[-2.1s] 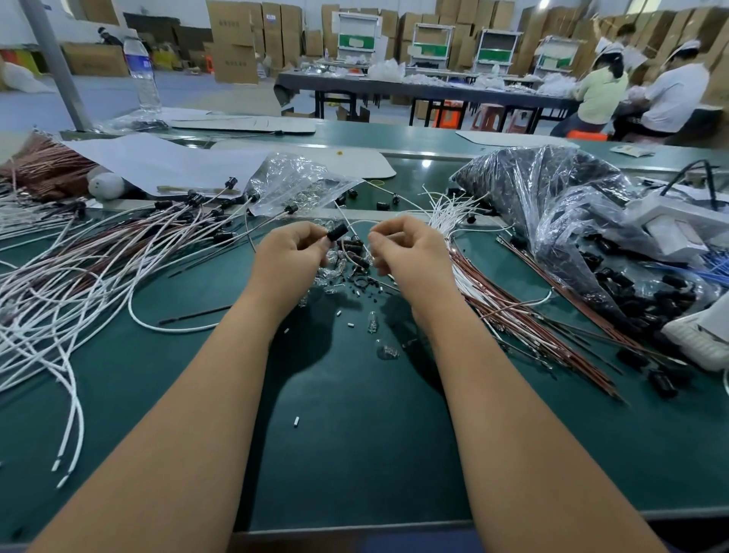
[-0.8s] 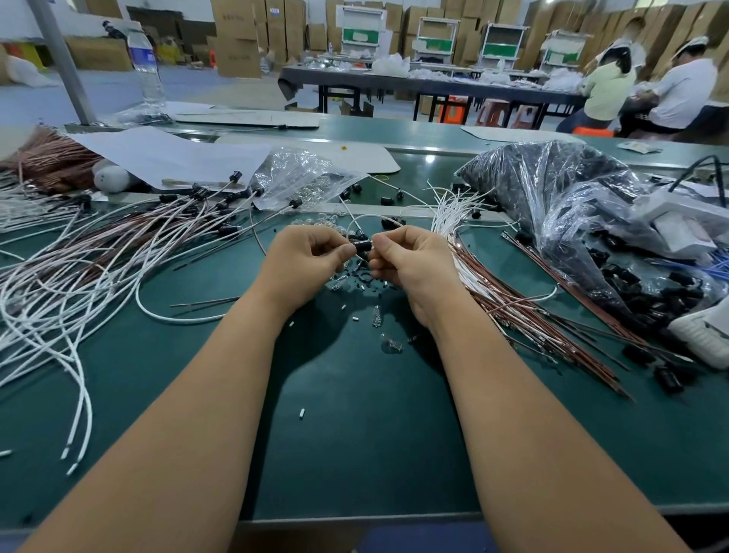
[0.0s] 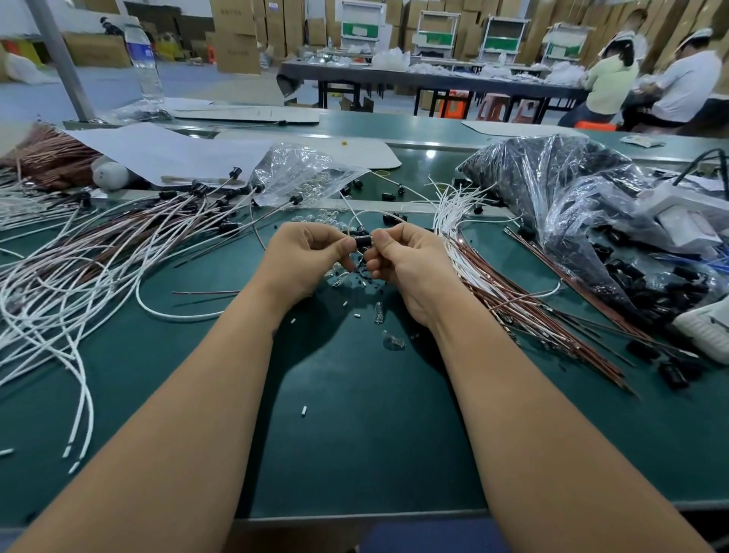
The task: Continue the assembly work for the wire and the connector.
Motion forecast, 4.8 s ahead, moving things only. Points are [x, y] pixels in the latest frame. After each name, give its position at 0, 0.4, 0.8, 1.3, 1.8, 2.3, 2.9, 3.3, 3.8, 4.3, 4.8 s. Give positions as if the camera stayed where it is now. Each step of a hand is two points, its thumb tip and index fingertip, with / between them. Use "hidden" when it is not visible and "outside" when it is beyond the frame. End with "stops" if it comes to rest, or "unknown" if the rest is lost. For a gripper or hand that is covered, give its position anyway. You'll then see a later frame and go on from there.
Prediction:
black connector with white and brown leads: [362, 242] [363, 238] [365, 239] [365, 236] [360, 232] [359, 231] [364, 236] [362, 240] [358, 238] [362, 236] [388, 211]
left hand: [355, 241]/[356, 253] [354, 241]/[360, 246] [357, 240]/[361, 252] [353, 237]/[359, 247] [348, 233]/[358, 246] [351, 239]/[360, 243] [354, 243]/[357, 243] [353, 244]/[356, 246] [350, 241]/[352, 247] [353, 241]/[356, 245] [300, 235]/[320, 235]
right hand: [373, 232]/[373, 242] [374, 230]/[375, 239] [373, 227]/[370, 235] [379, 225]/[372, 230] [395, 221]/[391, 227] [392, 219]/[390, 223] [377, 228]/[377, 234] [374, 230]/[376, 236] [370, 229]/[373, 242] [371, 224]/[372, 238] [400, 206]/[404, 202]

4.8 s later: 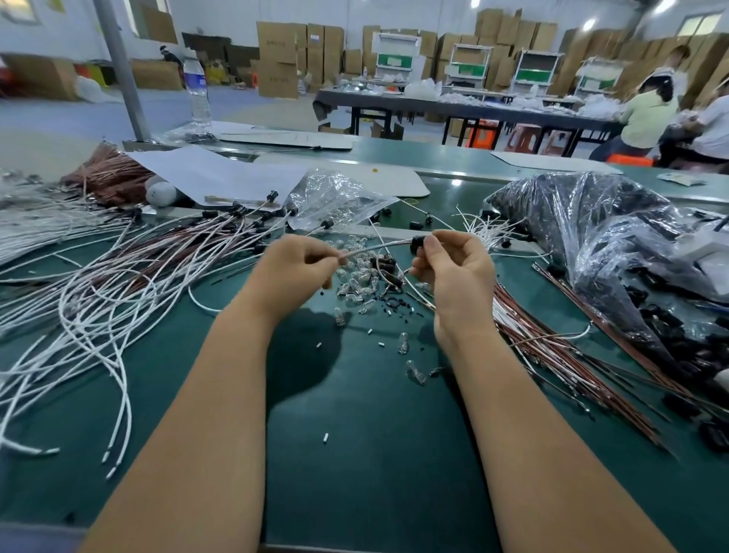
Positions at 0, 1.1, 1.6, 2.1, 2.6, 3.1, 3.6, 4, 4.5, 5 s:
black connector with white and brown leads: [417, 244] [240, 212] stops
black cylindrical connector: hidden hidden hidden hidden hidden hidden hidden [388, 283] [369, 243] [363, 239]
white wire: hidden hidden [435, 224] [425, 239] [498, 259] [511, 279] [527, 306] [548, 321] [550, 323] [552, 325]
left hand: [331, 261]/[349, 262] [357, 257]/[393, 226] [365, 243]/[362, 249] [378, 248]/[384, 248] [382, 262]/[396, 249] [382, 262]/[389, 251] [372, 247]/[374, 256] [388, 287]/[401, 261] [368, 251]/[375, 233] [360, 244]/[361, 231]
right hand: [429, 239]/[433, 236] [402, 261]/[383, 242] [499, 219]/[487, 215] [471, 264]/[468, 213] [405, 255]/[403, 256] [403, 257]/[396, 259] [405, 258]/[399, 265] [423, 260]/[422, 261] [419, 255]/[412, 243] [409, 260]/[398, 248]

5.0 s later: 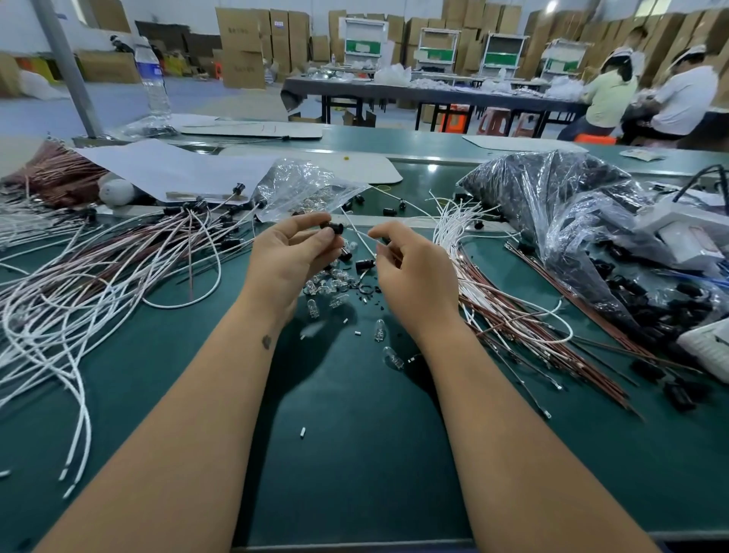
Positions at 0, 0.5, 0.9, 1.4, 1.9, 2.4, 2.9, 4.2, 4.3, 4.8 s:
black cylindrical connector: [333, 228] [339, 236] [346, 240] [350, 251] [405, 236] [382, 232] [373, 235] [360, 241] [360, 241] [367, 244]
white wire: [524, 302] [520, 302] [515, 295] [510, 301] [333, 227] [351, 227] [229, 271] [236, 273] stops
left hand: [330, 233]/[330, 220] [338, 243]/[342, 225] [342, 239]/[344, 237] [347, 233]/[340, 253] [237, 207]/[237, 232] [308, 225]/[317, 227] [342, 240]/[356, 208] [350, 245]/[353, 240] [350, 246]/[353, 242] [358, 250]/[360, 245]
right hand: [381, 246]/[369, 235] [381, 247]/[361, 235] [385, 240]/[367, 234] [359, 257]/[356, 236] [407, 234]/[406, 228] [389, 241]/[383, 233] [373, 239]/[370, 232] [380, 232]/[378, 234] stops

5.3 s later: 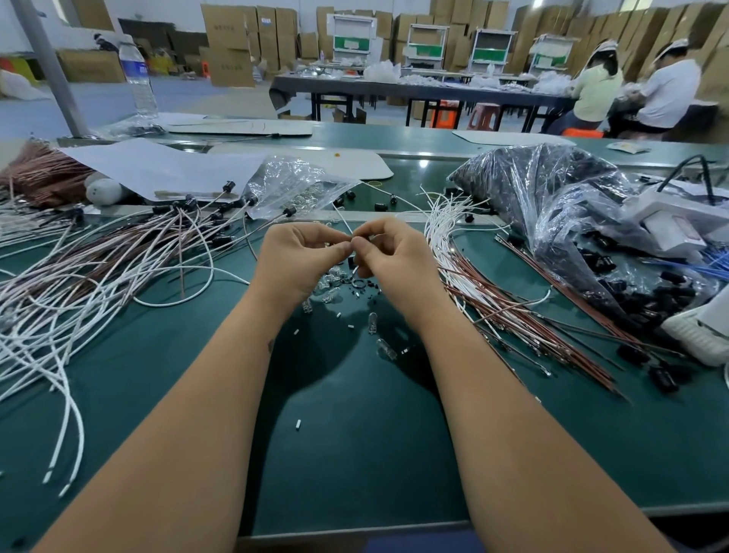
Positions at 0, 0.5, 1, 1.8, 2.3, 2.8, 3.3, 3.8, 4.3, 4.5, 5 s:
black cylindrical connector: [352, 243] [352, 247] [352, 256] [341, 244] [327, 222] [339, 228] [339, 230] [350, 237] [363, 230] [369, 228] [352, 237]
white wire: [231, 275] [231, 275] [237, 275] [236, 274] [230, 271] [236, 273] [234, 273] [238, 274] [226, 275] [322, 236] [227, 277]
brown wire: hidden hidden hidden [418, 243] [455, 204] [409, 222] [452, 214] [427, 211] [411, 220] [356, 232] [329, 239]
left hand: [353, 247]/[354, 242] [346, 248]/[354, 239] [337, 246]/[342, 247] [326, 236]/[333, 243] [314, 219]/[318, 220] [322, 224]/[328, 226] [324, 228]/[333, 239] [335, 232]/[342, 240] [330, 243]/[333, 241] [278, 239]/[277, 238] [325, 245]/[336, 235]
right hand: [353, 240]/[355, 238] [359, 246]/[360, 245] [451, 273]/[453, 271] [444, 246]/[429, 238] [437, 207]/[437, 203] [354, 238]/[353, 237] [404, 219]/[404, 216] [366, 233]/[363, 232] [369, 230]/[366, 227] [377, 227]/[374, 225] [358, 238]/[357, 234]

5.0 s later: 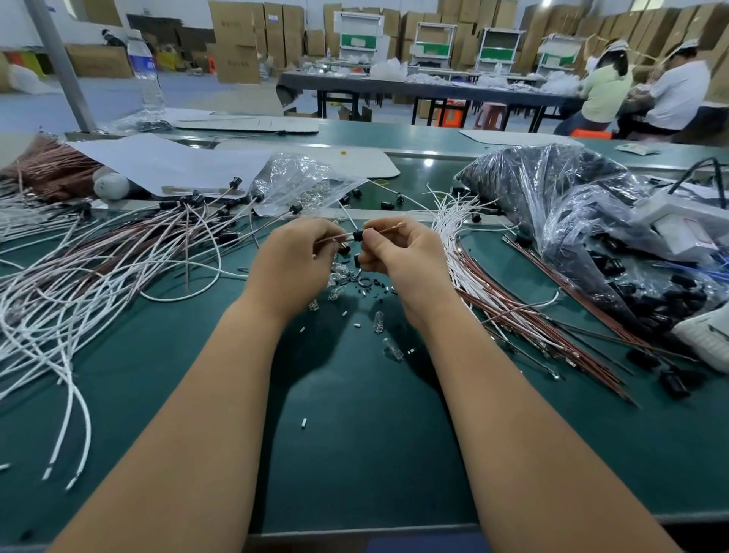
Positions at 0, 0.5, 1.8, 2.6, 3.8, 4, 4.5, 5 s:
black cylindrical connector: [359, 235] [351, 234] [361, 231] [344, 226] [356, 244] [356, 247] [357, 248] [363, 252]
white wire: [233, 274] [233, 276] [236, 288] [224, 289] [229, 289] stops
brown wire: [336, 237] [325, 239] [332, 244] [317, 240] [327, 249] stops
tiny clear glass bulb: hidden hidden hidden [342, 249] [373, 241] [371, 242] hidden hidden
left hand: [332, 243]/[342, 233] [337, 241]/[340, 241] [349, 237]/[349, 248] [332, 239]/[337, 234] [345, 248]/[351, 253] stops
right hand: [365, 236]/[364, 232] [382, 222]/[381, 228] [365, 235]/[363, 239] [343, 253]/[347, 258] [381, 227]/[373, 234] [377, 231]/[370, 237] [370, 236]/[375, 246] [374, 240]/[374, 250]

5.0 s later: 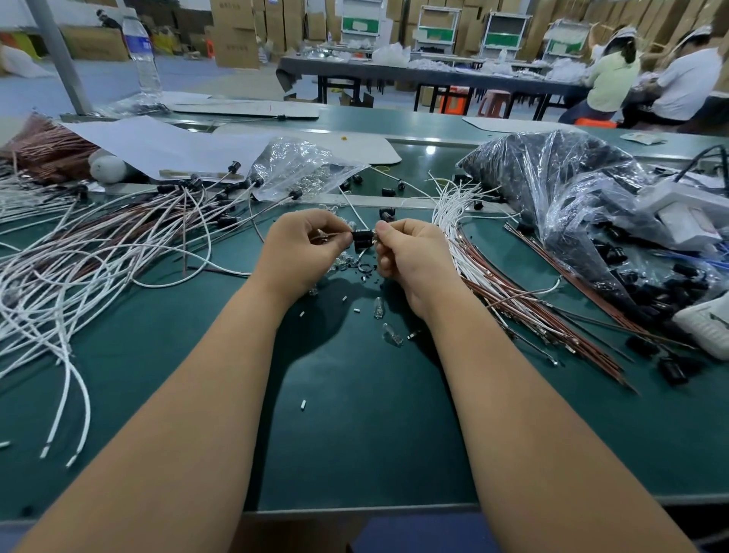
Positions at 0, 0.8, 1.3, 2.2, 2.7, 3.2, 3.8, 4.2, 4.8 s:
black cylindrical connector: [363, 237] [338, 229] [341, 212] [370, 211] [373, 219] [370, 221] [370, 220] [375, 213] [376, 212]
brown wire: [327, 236] [318, 240] [322, 230] [233, 276] stops
tiny clear glass bulb: hidden [370, 229] [353, 225] hidden hidden hidden hidden hidden hidden
left hand: [349, 237]/[353, 237] [332, 239]/[346, 233] [328, 226]/[341, 222] [352, 223]/[354, 225] [355, 227]/[358, 229] [353, 229]/[356, 231] stops
right hand: [375, 225]/[375, 236] [375, 220]/[371, 226] [355, 225]/[354, 219] [366, 213]/[364, 211] [360, 218]/[359, 223] [356, 224]/[358, 225] [357, 222]/[361, 224] [362, 216]/[366, 219] [362, 215]/[367, 216]

